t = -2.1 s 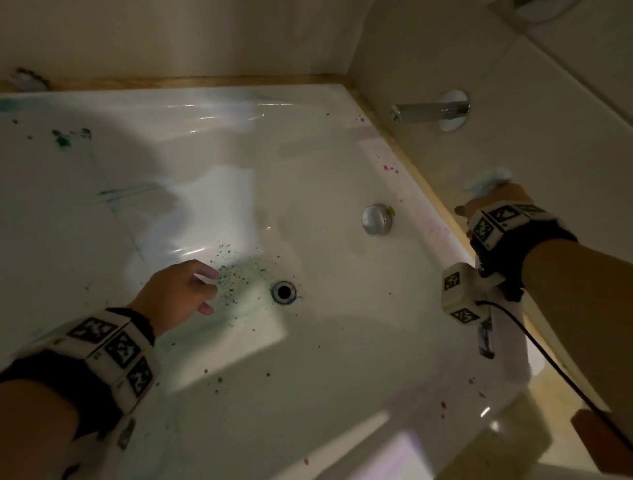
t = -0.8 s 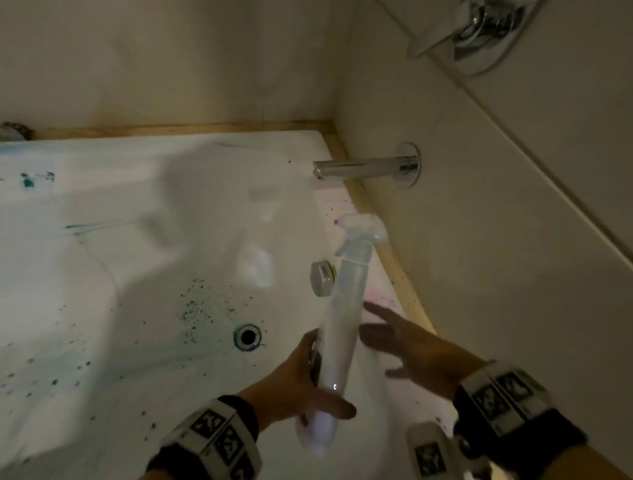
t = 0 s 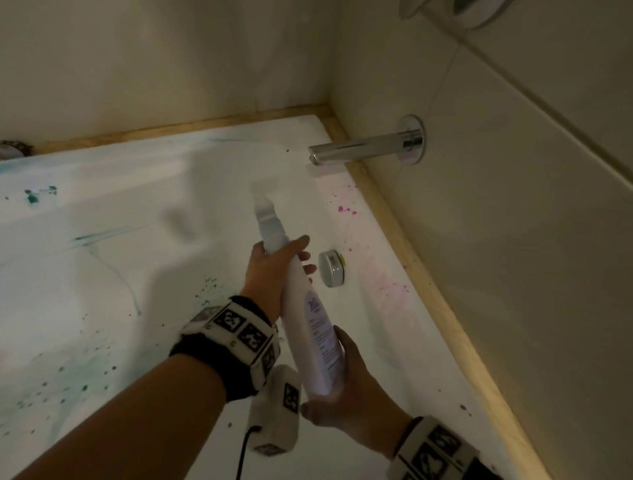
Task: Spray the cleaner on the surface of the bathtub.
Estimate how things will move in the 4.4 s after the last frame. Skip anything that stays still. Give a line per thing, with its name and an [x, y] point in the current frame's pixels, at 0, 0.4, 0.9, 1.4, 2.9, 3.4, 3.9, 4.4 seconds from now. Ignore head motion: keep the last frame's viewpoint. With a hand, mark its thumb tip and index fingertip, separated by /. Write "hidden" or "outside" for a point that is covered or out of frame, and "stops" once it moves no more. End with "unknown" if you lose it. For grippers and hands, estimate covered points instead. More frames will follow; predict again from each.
white spray bottle: [305, 312] [308, 307] [305, 304] [298, 329] [299, 429] outside outside outside
left hand: [307, 237]/[295, 244] [325, 237]/[310, 238] [350, 260]/[344, 251] [353, 298]/[356, 280] [365, 429]/[361, 410] outside outside outside
right hand: [295, 416]/[328, 322] [331, 394]/[359, 306] [399, 346]/[414, 306] [382, 328]/[394, 283] [449, 426]/[446, 408] outside/[483, 467] outside outside

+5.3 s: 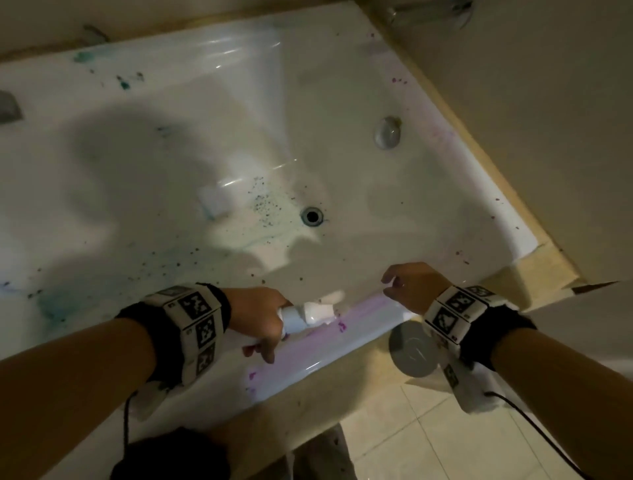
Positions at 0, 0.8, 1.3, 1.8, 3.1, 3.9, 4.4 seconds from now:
white spray bottle: [247, 336] [178, 398] [110, 364] [126, 300] [270, 201] [308, 188] [322, 204]
left hand: [275, 354]/[286, 337] [203, 417]/[226, 392] [158, 285]/[144, 273] [88, 226]/[81, 231] [224, 230]/[204, 228] [162, 274]/[159, 275] [150, 283]/[150, 283]
right hand: [384, 282]/[382, 276] [351, 286]/[350, 280] [261, 343]/[256, 300] [98, 348]/[132, 277] [234, 150]/[246, 164] [260, 177]/[267, 169] [296, 222]/[303, 214]

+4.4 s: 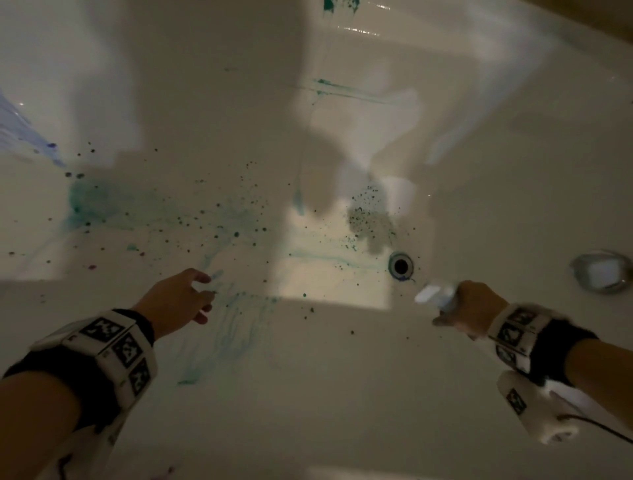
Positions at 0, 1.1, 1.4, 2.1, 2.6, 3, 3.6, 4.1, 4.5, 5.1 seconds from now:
white spray bottle: [485, 332] [271, 337] [242, 335] [258, 461] outside outside [65, 387] outside outside outside
left hand: [213, 292]/[211, 283] [95, 309]/[104, 301] [69, 316]/[81, 308] [16, 360]/[37, 353] outside outside outside outside outside outside
right hand: [430, 324]/[442, 315] [225, 355]/[243, 332] [199, 357]/[215, 331] outside/[167, 460] outside outside outside/[16, 330] outside outside outside

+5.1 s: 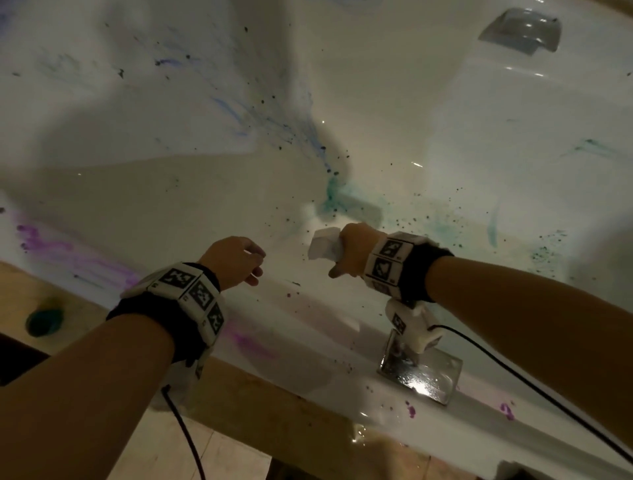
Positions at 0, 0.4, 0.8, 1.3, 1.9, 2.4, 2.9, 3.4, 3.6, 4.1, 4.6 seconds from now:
white spray bottle: [356, 262] [347, 255] [402, 263] hidden hidden hidden outside outside outside outside outside
left hand: [259, 254]/[265, 257] [254, 245]/[260, 248] [259, 273]/[266, 268] unknown
right hand: [327, 272]/[343, 264] [322, 266]/[334, 251] [344, 244]/[348, 223] unknown

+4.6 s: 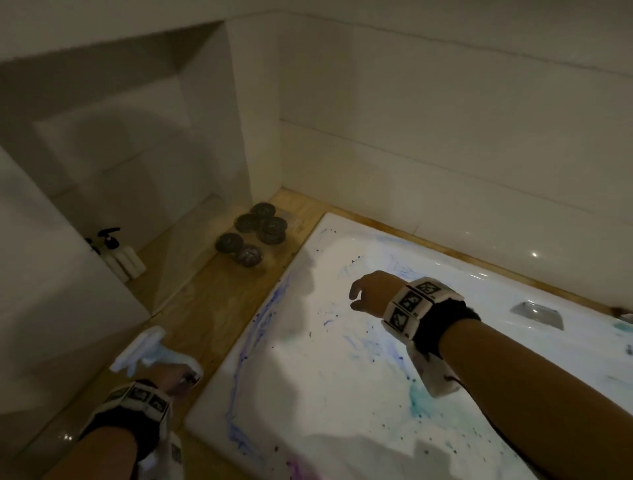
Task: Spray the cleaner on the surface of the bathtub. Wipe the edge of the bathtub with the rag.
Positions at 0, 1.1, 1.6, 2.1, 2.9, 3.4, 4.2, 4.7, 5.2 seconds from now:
black rag: hidden outside outside outside [331, 386] [318, 348] [362, 240] [345, 205] [325, 222]
left hand: [185, 376]/[184, 377] outside outside outside [337, 374]/[323, 367] [314, 326]/[311, 322] [302, 284]/[282, 265] [302, 284]/[285, 270] [300, 287]/[283, 273]
right hand: [348, 299]/[351, 293] outside outside outside [326, 402]/[340, 343] [310, 350]/[312, 328] [363, 233]/[360, 231] [344, 207]/[346, 205] [331, 225]/[324, 215]

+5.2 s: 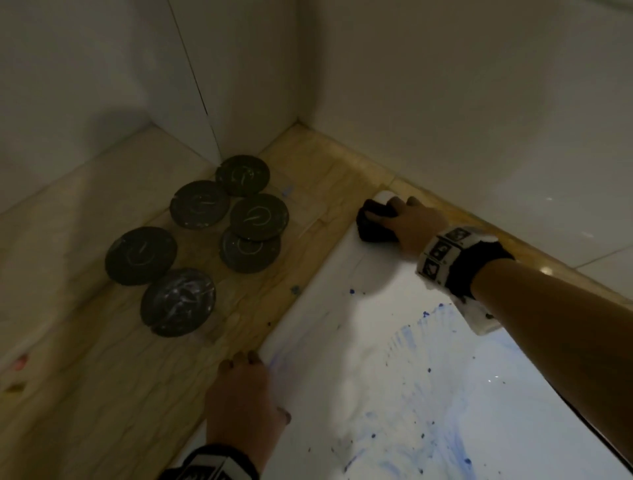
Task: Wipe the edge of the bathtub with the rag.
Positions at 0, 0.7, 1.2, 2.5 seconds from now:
black rag: [378, 222] [394, 274] [353, 269] [345, 306]
left hand: [295, 396]/[261, 344] [297, 397]/[265, 358] stops
right hand: [390, 229]/[375, 200] [392, 267]/[382, 257] [374, 291]/[341, 265] [367, 329]/[335, 300]

